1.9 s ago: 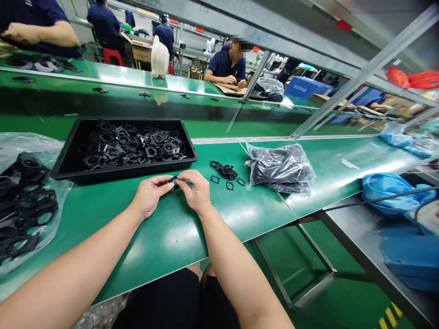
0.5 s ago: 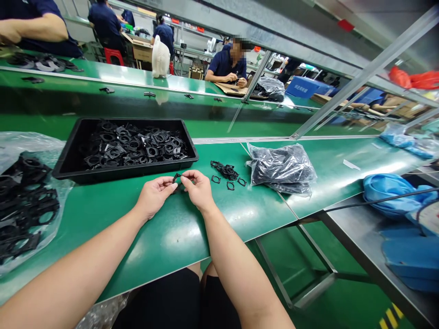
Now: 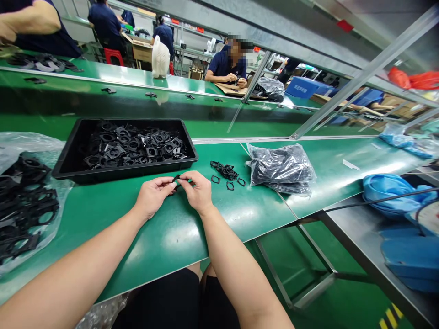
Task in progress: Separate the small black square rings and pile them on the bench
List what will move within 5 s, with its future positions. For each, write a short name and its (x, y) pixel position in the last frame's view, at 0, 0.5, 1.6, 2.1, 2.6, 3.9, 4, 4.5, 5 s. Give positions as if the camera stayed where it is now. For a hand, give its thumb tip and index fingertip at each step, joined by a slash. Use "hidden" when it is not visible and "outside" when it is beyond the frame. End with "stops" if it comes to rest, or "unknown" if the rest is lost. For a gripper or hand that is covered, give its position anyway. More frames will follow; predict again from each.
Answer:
small black square ring: (230, 186) (230, 186) (230, 186) (230, 186) hidden (223, 197) hidden hidden hidden
left hand: (177, 184)/(175, 179) (176, 184)/(176, 179) (172, 181)/(167, 172) (169, 176)/(164, 173) (162, 172)/(162, 172) (167, 181)/(166, 177) (167, 182)/(166, 179) (141, 207)/(142, 202) (43, 213)/(41, 204)
right hand: (180, 179)/(179, 179) (181, 179)/(180, 182) (177, 183)/(179, 180) (179, 183)/(184, 184) (185, 155)/(189, 153) (218, 194)/(218, 193) (215, 196)/(214, 195) (214, 198)/(210, 195) (212, 200)/(209, 198)

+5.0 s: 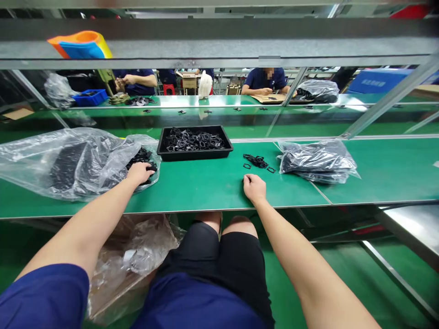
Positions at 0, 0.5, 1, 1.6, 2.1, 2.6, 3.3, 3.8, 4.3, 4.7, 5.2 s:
black plastic frame: hidden hidden (192, 169) (213, 167) stops
small black square ring: hidden hidden (244, 180) (219, 164) stops
left hand: (154, 171)/(152, 168) (152, 164)/(148, 165) (195, 172)/(193, 167) (216, 170)/(217, 163) (214, 168)/(213, 163) (214, 169)/(212, 163) (216, 168)/(216, 163) (216, 168)/(215, 162) (214, 163)/(212, 165) stops
right hand: (245, 176)/(243, 177) (246, 176)/(243, 178) (246, 176)/(244, 176) (218, 161)/(220, 162) (217, 161)/(218, 162) (217, 162)/(219, 163) (217, 163)/(217, 162) (219, 162)/(218, 161) (217, 163)/(218, 162) stops

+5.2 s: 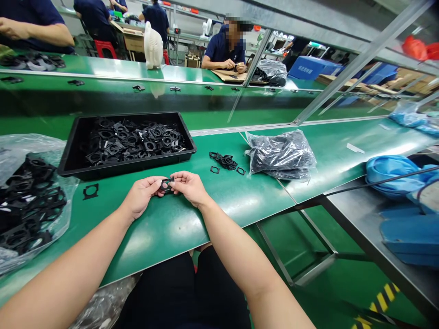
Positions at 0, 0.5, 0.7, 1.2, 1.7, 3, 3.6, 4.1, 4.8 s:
right hand: (169, 184)/(170, 178) (171, 182)/(171, 178) (173, 175)/(174, 179) (170, 182)/(168, 180) stops

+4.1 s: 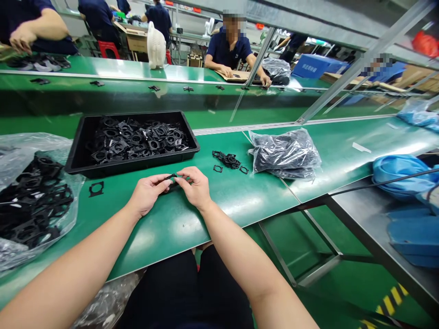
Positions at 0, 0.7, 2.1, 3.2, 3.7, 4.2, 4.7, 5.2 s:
black plastic frame: (172, 180) (173, 182) (173, 182) (172, 185) (172, 182) (169, 182) (170, 183) (169, 167)
small black square ring: (173, 180) (173, 182) (173, 182) (173, 185) (173, 182) (170, 181) (170, 182) (169, 167)
left hand: (172, 181)/(172, 175) (173, 184)/(173, 177) (175, 185)/(174, 181) (171, 187)/(174, 183) (172, 186)/(175, 182) (167, 179)/(163, 169) (171, 181)/(163, 174) (155, 168)/(152, 163)
right hand: (176, 178)/(176, 175) (176, 179)/(176, 180) (178, 177)/(176, 175) (176, 182)/(174, 185) (178, 176)/(179, 176) (175, 179)/(176, 176) (173, 182)/(176, 180) (175, 165)/(180, 163)

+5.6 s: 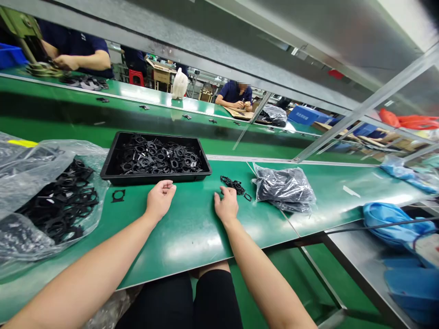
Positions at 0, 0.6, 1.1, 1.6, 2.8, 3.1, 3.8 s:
black plastic frame: (119, 195) (119, 195) (130, 195) (183, 205) (184, 195) (186, 196) (190, 198)
left hand: (176, 186)/(173, 183) (162, 197)/(161, 194) (135, 197)/(134, 190) (187, 205)/(187, 198) (188, 199)/(187, 186) (189, 200)/(188, 185) (192, 203)/(191, 188)
right hand: (216, 191)/(219, 185) (222, 192)/(222, 190) (222, 191)/(221, 189) (225, 193)/(222, 188) (193, 194)/(192, 190) (193, 195)/(191, 190) (195, 198)/(193, 191)

